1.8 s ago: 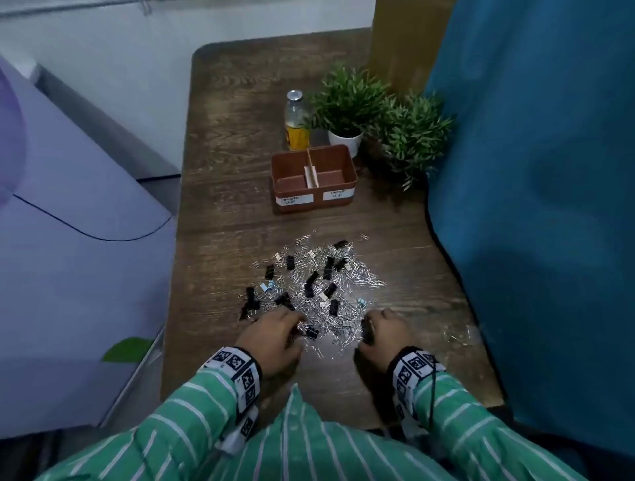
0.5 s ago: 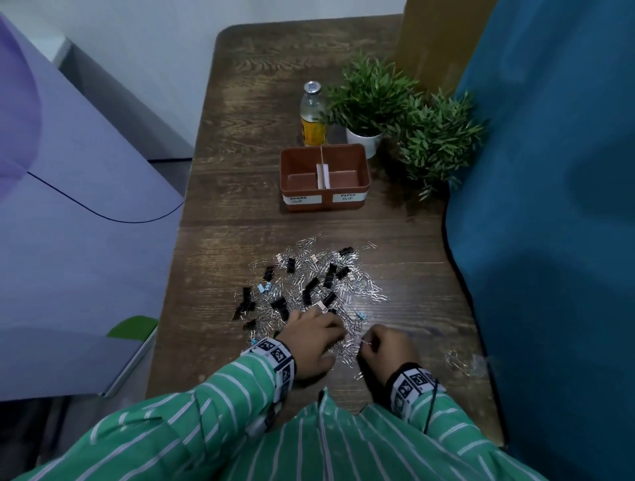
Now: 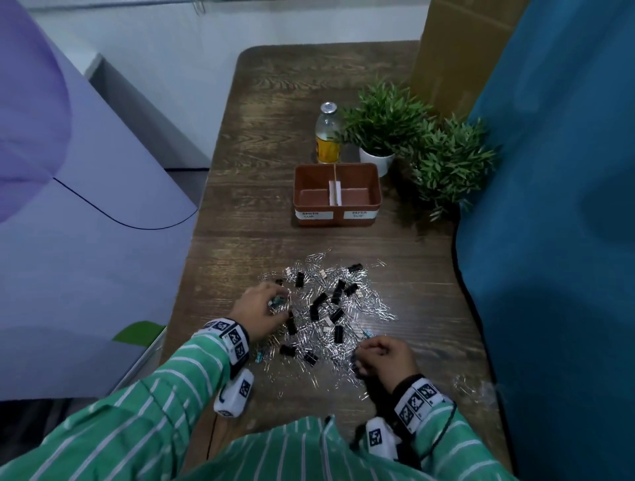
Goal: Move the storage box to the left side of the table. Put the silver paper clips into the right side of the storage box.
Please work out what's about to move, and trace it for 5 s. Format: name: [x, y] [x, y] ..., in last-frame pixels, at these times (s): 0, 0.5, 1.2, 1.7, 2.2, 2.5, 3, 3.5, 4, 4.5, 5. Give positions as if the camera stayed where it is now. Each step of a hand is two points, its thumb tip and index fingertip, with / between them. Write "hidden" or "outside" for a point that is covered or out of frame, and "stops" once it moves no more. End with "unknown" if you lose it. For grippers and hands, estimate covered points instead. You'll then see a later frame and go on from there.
brown two-compartment storage box: [336, 193] [336, 193] [336, 193] [336, 193] [291, 215] [245, 242] [224, 297] [216, 309] stops
bunch of silver paper clips: hidden hidden hidden hidden hidden hidden hidden [280, 312] [254, 308] [255, 321] [248, 326]
left hand: [290, 312]/[291, 291] [300, 319]/[301, 306] [324, 245]/[323, 233] [325, 220]/[325, 197] [268, 233]/[266, 236] [220, 266]/[219, 270] [191, 325]/[200, 324] [171, 321]/[180, 315] [154, 318]/[180, 318] [188, 340]/[204, 333] [183, 334]/[197, 329]
right hand: [357, 358]/[359, 353] [361, 357]/[361, 350] [358, 360]/[351, 361] [354, 361]/[348, 358] [350, 386]/[354, 378] [349, 362]/[348, 363] [330, 365]/[335, 363] [261, 322]/[260, 321] [234, 311]/[239, 307] [240, 318]/[242, 316] [333, 397]/[359, 373]

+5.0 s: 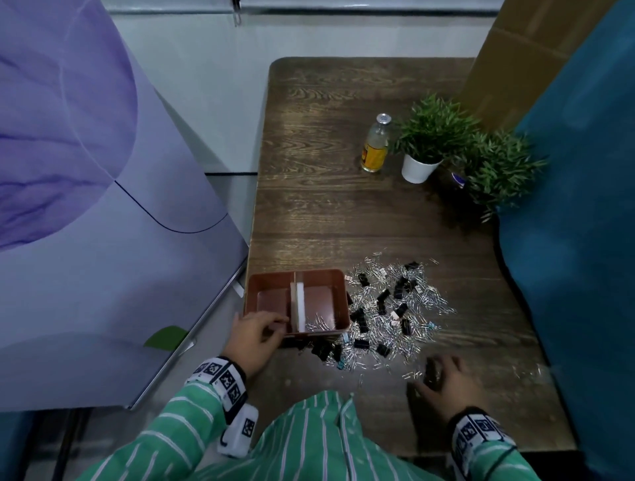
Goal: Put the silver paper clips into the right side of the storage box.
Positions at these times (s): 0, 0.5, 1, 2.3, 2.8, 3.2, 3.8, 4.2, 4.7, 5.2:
left hand: [282, 328]/[289, 323] [369, 344]/[372, 342] [388, 363]/[391, 337] [306, 339]/[311, 323] [301, 343]/[297, 302] [296, 344]/[297, 303] [290, 351]/[296, 303] [290, 354]/[296, 303] [292, 353]/[297, 303] [289, 338]/[287, 304]
right hand: [412, 383]/[430, 361] [406, 384]/[407, 356] [415, 375]/[415, 348] [407, 346]/[404, 344] [342, 308]/[341, 302] [326, 307]/[325, 302] [397, 341]/[402, 330] [393, 371]/[394, 335] [396, 352]/[388, 334] [386, 325]/[385, 318]

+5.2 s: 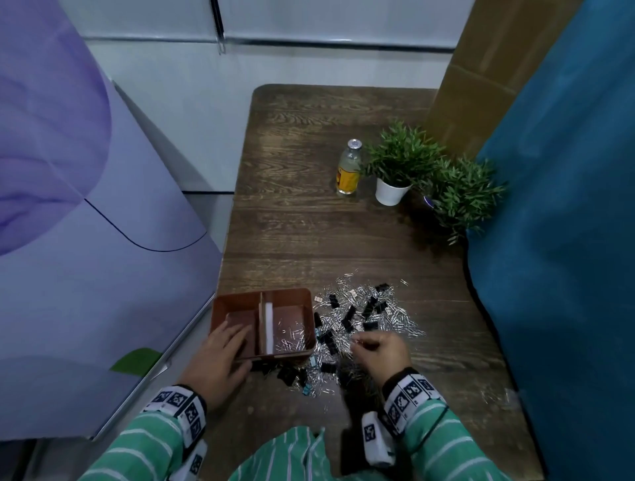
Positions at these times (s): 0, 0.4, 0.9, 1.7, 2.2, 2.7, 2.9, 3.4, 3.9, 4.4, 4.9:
bunch of silver paper clips: [354, 341] [288, 328] hidden hidden hidden hidden hidden hidden hidden hidden hidden
bunch of silver paper clips: hidden hidden hidden hidden [368, 358] [300, 312] [292, 316] hidden hidden hidden hidden
left hand: [250, 362]/[251, 326] [250, 350]/[242, 361] [249, 350]/[242, 362] [255, 340]/[250, 349] [256, 340]/[250, 351] [255, 341]/[246, 350] [255, 341]/[247, 349] [256, 339]/[250, 349] stops
right hand: [350, 349]/[349, 341] [293, 326]/[289, 326] [301, 330]/[296, 318] [366, 375]/[340, 344] [369, 366]/[366, 366] [304, 315]/[300, 312] [298, 317]/[293, 311] [388, 358]/[395, 334] [378, 346]/[402, 299] [382, 348]/[378, 330] [387, 336]/[388, 334]

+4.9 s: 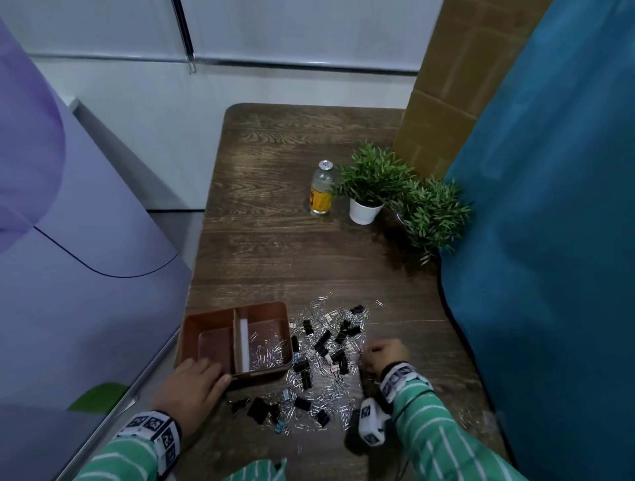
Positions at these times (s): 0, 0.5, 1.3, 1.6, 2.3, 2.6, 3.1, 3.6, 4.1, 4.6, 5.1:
bunch of silver paper clips: [363, 350] [302, 313] hidden hidden hidden hidden hidden hidden hidden hidden hidden
bunch of silver paper clips: hidden hidden hidden hidden hidden hidden [357, 395] [305, 328] [261, 337] hidden hidden
right hand: [363, 362]/[363, 360] [299, 320]/[300, 311] [300, 352]/[302, 328] [353, 416]/[365, 412] [330, 419]/[313, 379] [335, 420]/[314, 388] [353, 415]/[352, 409] [305, 337]/[306, 330] [272, 352]/[264, 348] [345, 425]/[357, 393] [345, 416]/[344, 413]

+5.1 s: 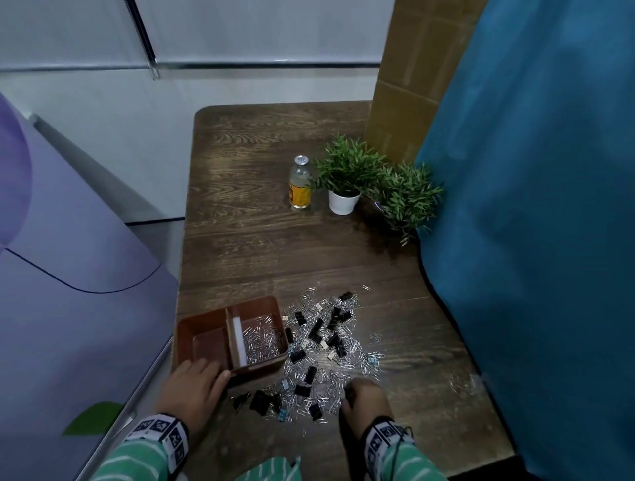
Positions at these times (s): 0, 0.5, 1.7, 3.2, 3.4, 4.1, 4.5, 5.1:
right hand: [344, 397]/[343, 394] [322, 418]/[315, 364] [332, 404]/[323, 388] [284, 327]/[277, 309] [336, 326]/[333, 309] [370, 334]/[362, 314] [347, 316]/[350, 304] [354, 307]/[343, 287]

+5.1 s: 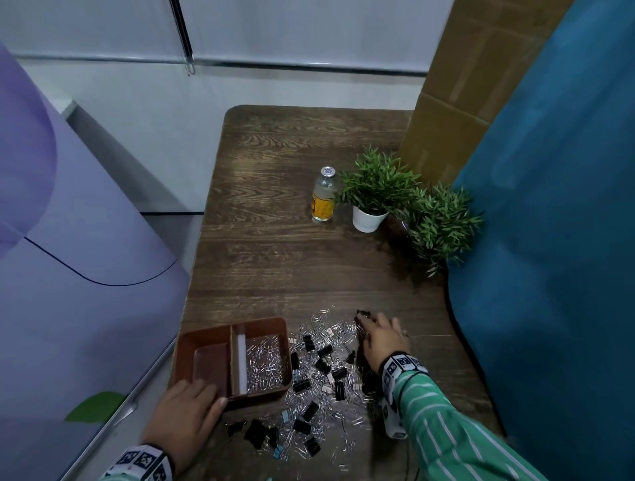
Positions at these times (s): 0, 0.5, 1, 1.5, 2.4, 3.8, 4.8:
bunch of silver paper clips: hidden hidden hidden [339, 323] [297, 331] hidden hidden
black binder clip: [363, 314] [372, 294] stops
right hand: [368, 339]/[359, 314] [339, 331]/[354, 318] [333, 341]/[354, 313] [342, 341]/[338, 339] [298, 342]/[297, 333] [330, 330]/[322, 327] [311, 341]/[314, 307]

